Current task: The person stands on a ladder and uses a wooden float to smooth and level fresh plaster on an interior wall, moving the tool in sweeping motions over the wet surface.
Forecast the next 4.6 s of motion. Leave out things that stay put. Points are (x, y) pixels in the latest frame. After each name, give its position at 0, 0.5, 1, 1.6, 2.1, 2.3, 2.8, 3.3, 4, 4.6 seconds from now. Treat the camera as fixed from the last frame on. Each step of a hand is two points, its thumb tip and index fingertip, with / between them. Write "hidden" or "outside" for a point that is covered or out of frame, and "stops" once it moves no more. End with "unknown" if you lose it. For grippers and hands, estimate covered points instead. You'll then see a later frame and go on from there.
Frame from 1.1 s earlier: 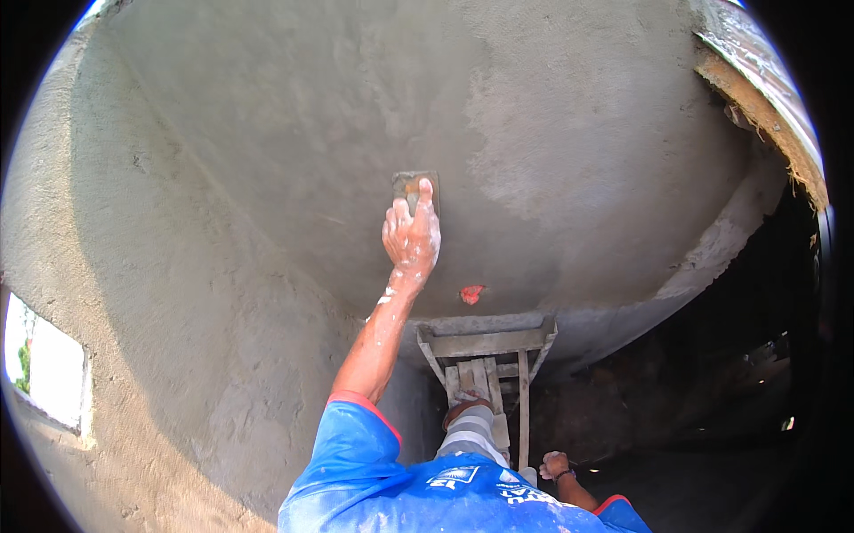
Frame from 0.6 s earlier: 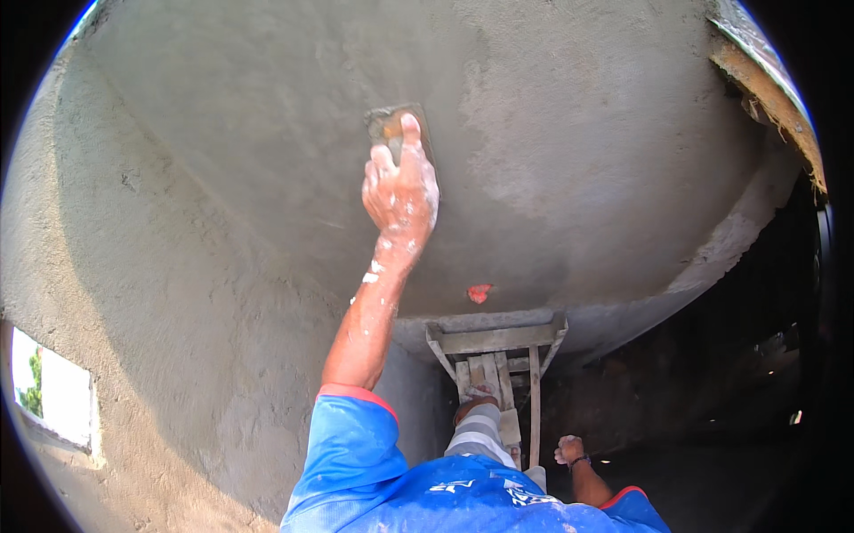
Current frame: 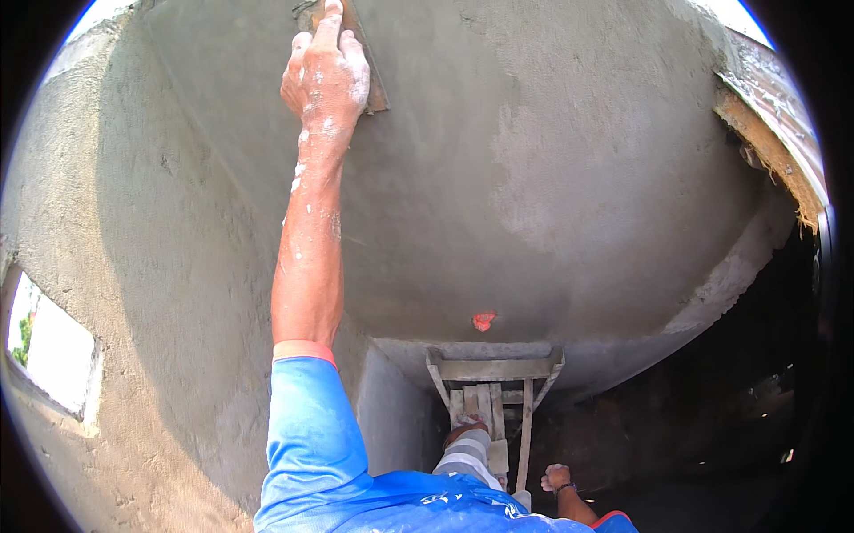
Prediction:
rectangular plastering float with wooden handle: (344, 53) (353, 134) (393, 148) (350, 144) (329, 134) (258, 47) (366, 226) (284, 137) (429, 321) (426, 366)
left hand: (352, 48)/(338, 18) (368, 128)/(360, 90) (386, 156)/(395, 118) (356, 143)/(356, 105) (337, 127)/(330, 92) (272, 28)/(255, 6) (376, 220)/(371, 189) (254, 106)/(237, 88) (414, 318)/(399, 318) (411, 360)/(404, 360)
right hand: (546, 469)/(542, 469) (542, 453)/(537, 456) (538, 469)/(533, 471) (541, 446)/(537, 448) (537, 448)/(533, 453) (538, 435)/(532, 439) (537, 456)/(536, 458) (554, 448)/(553, 448) (577, 460)/(577, 460) (565, 443)/(563, 442)

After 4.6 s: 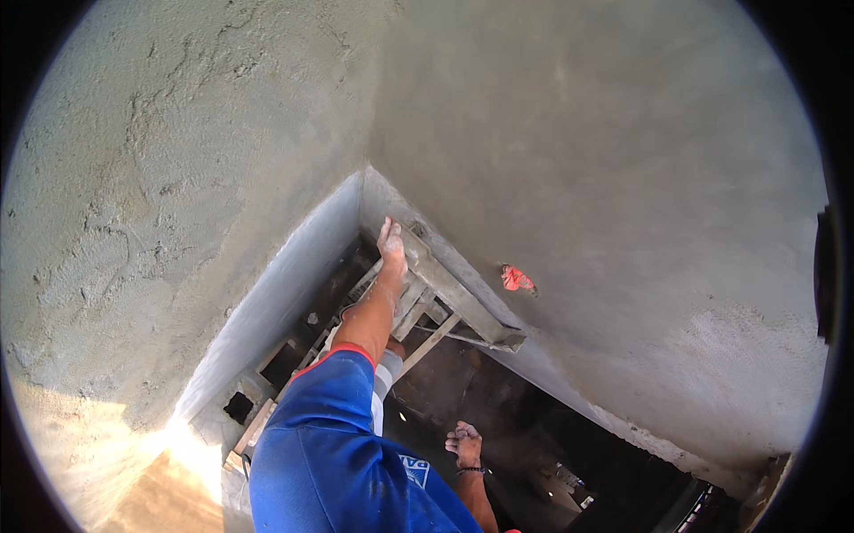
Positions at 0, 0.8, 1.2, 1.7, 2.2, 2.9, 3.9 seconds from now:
rectangular plastering float with wooden handle: (407, 243) (587, 247) (685, 154) (658, 203) (622, 204) (422, 355) (464, 427)
left hand: (398, 224)/(390, 215) (592, 251)/(609, 221) (665, 167)/(701, 128) (648, 198)/(699, 195) (600, 202)/(654, 221) (434, 343)/(434, 323) (480, 430)/(481, 418)
right hand: (458, 428)/(457, 422) (455, 419)/(453, 415) (439, 424)/(436, 421) (434, 420)/(433, 418) (427, 425)/(421, 424) (394, 459)/(393, 457) (368, 461)/(362, 462)

